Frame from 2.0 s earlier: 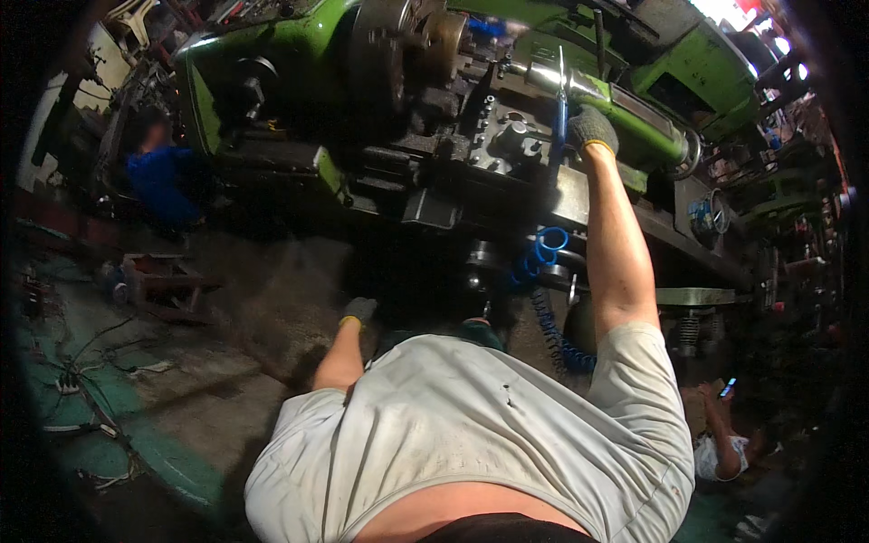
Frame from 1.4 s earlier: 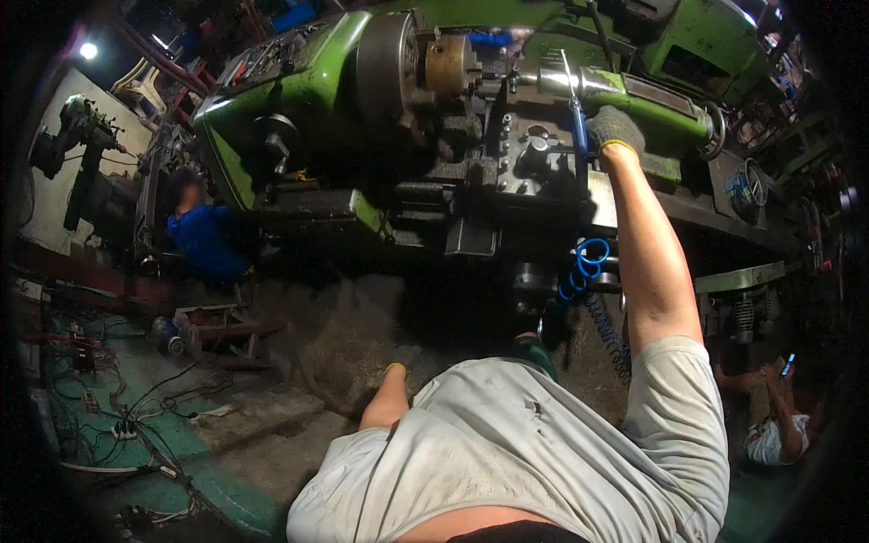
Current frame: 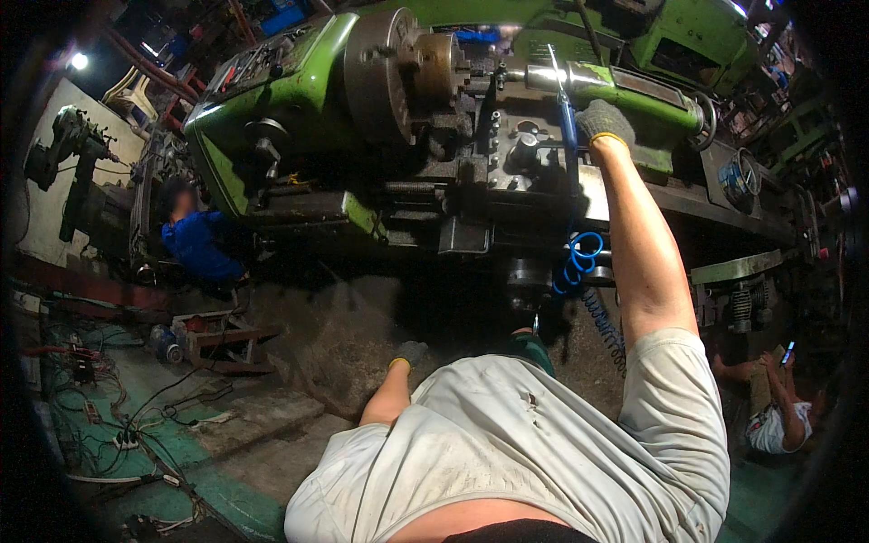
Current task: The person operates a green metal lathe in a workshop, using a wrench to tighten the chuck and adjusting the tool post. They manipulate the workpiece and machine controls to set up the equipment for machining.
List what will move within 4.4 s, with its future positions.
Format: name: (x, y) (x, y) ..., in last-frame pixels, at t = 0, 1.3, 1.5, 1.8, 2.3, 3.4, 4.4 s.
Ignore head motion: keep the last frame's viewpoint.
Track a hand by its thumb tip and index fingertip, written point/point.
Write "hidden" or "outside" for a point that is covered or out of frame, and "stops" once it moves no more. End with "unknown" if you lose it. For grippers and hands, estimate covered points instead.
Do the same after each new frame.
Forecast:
left hand: (424, 349)/(422, 350) (445, 323)/(438, 323) (441, 315)/(434, 313) (427, 334)/(419, 335) (427, 309)/(423, 311) (425, 309)/(419, 313) (432, 310)/(426, 311)
right hand: (574, 114)/(589, 121) (572, 117)/(580, 120) (571, 116)/(577, 119) (572, 118)/(580, 123) (593, 120)/(602, 129) (593, 125)/(608, 134) (587, 118)/(593, 123)

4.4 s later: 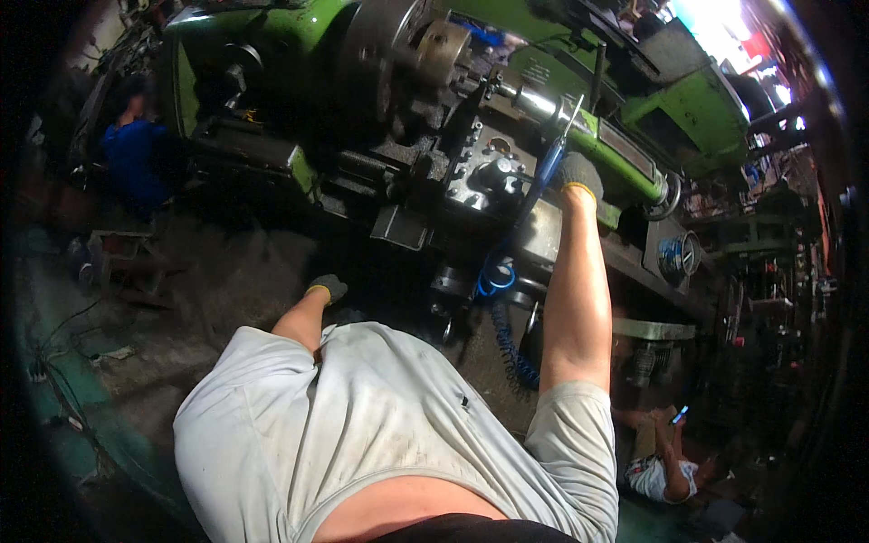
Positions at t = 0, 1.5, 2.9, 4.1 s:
left hand: (345, 287)/(338, 286) (348, 294)/(344, 293) (344, 271)/(345, 266) (312, 207)/(312, 201)
right hand: (561, 158)/(564, 163) (544, 155)/(556, 167) (527, 339)/(525, 346) (504, 374)/(507, 375)

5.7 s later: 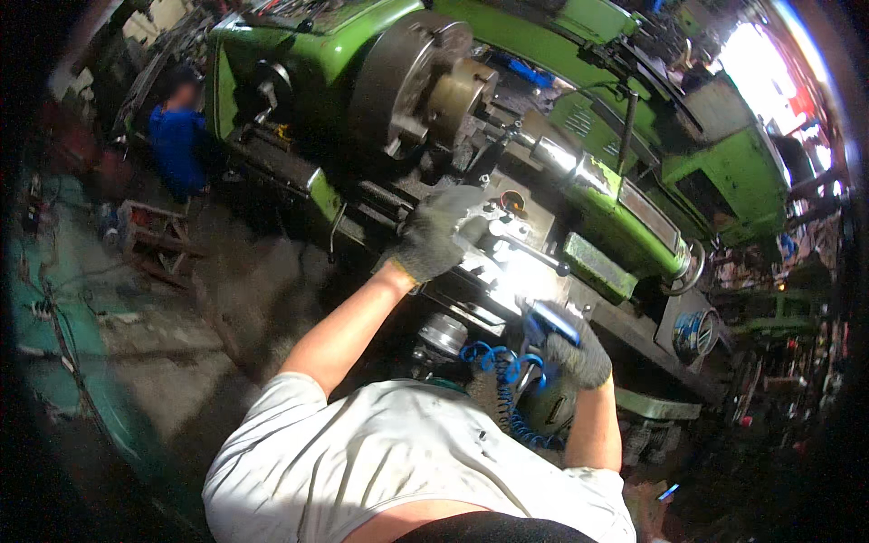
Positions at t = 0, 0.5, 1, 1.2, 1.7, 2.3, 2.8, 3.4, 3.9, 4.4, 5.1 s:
blue air blow gun with metal nozzle: (553, 320) (568, 176) (525, 163) (525, 164) (523, 167) (522, 167) (519, 169) (521, 169) (523, 169) (520, 172) (515, 176)
left hand: (484, 220)/(483, 202) (525, 258)/(512, 235) (524, 254)/(515, 228) (525, 255)/(516, 229) (526, 256)/(514, 228) (524, 255)/(514, 227) (516, 252)/(508, 227) stops
right hand: (546, 342)/(533, 305) (555, 184)/(558, 166) (513, 168)/(519, 151) (519, 170)/(523, 155) (511, 173)/(522, 150) (515, 174)/(522, 155) (513, 176)/(518, 150) (514, 175)/(519, 150) (514, 173)/(521, 148) (509, 184)/(520, 153) (509, 192)/(514, 158)

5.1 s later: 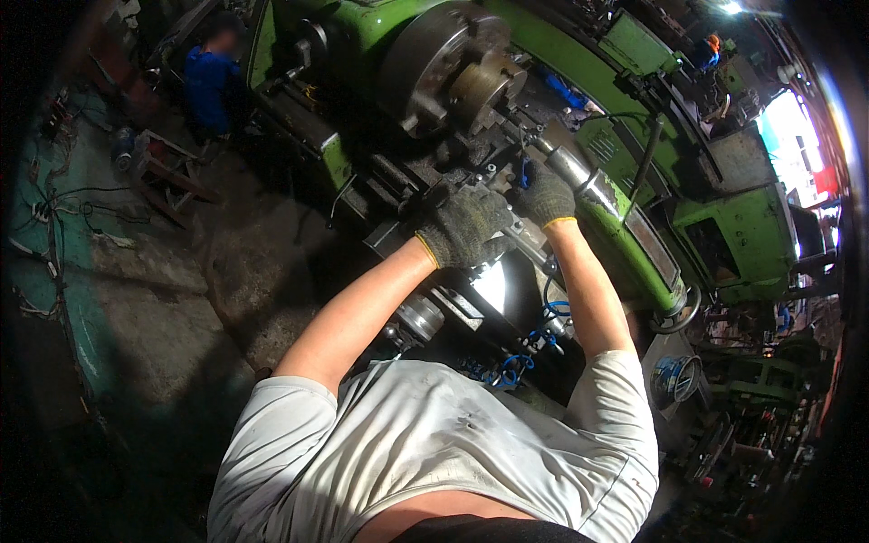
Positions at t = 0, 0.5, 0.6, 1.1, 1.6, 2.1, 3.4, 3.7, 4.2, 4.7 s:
blue air blow gun with metal nozzle: (523, 174) (525, 174) (524, 173) (526, 172) (544, 161) (556, 160) (527, 172) stops
right hand: (513, 188)/(525, 157) (514, 189)/(527, 157) (512, 188)/(526, 157) (512, 186)/(525, 159) (531, 174)/(534, 146) (537, 161)/(542, 156) (517, 185)/(529, 154) stops

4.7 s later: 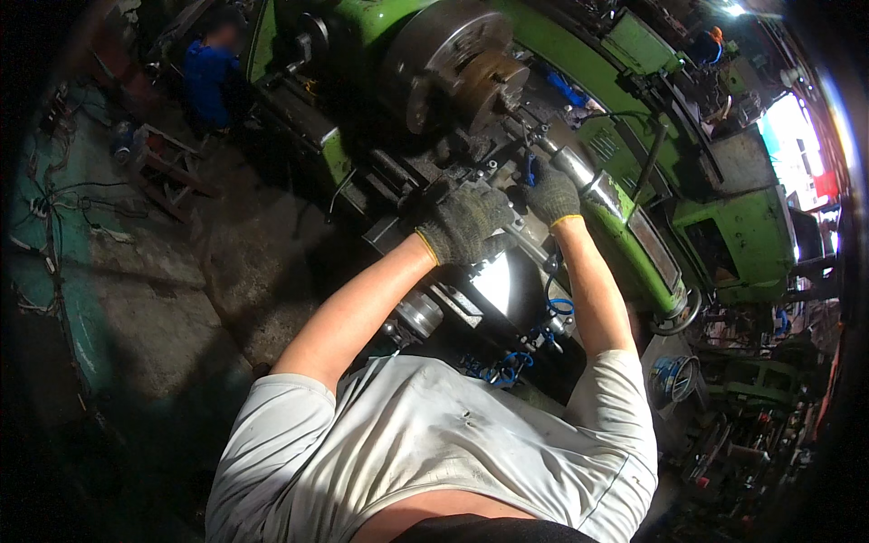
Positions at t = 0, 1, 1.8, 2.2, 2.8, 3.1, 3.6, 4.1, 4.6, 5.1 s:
blue air blow gun with metal nozzle: (530, 170) (529, 169) (528, 168) (527, 169) (570, 154) (567, 150) (568, 149) (531, 167) stops
right hand: (517, 183)/(534, 153) (523, 176)/(537, 157) (522, 179)/(537, 164) (522, 180)/(535, 158) (551, 138)/(549, 147) (550, 137)/(549, 141) (546, 144)/(550, 143) (523, 174)/(536, 154) stops

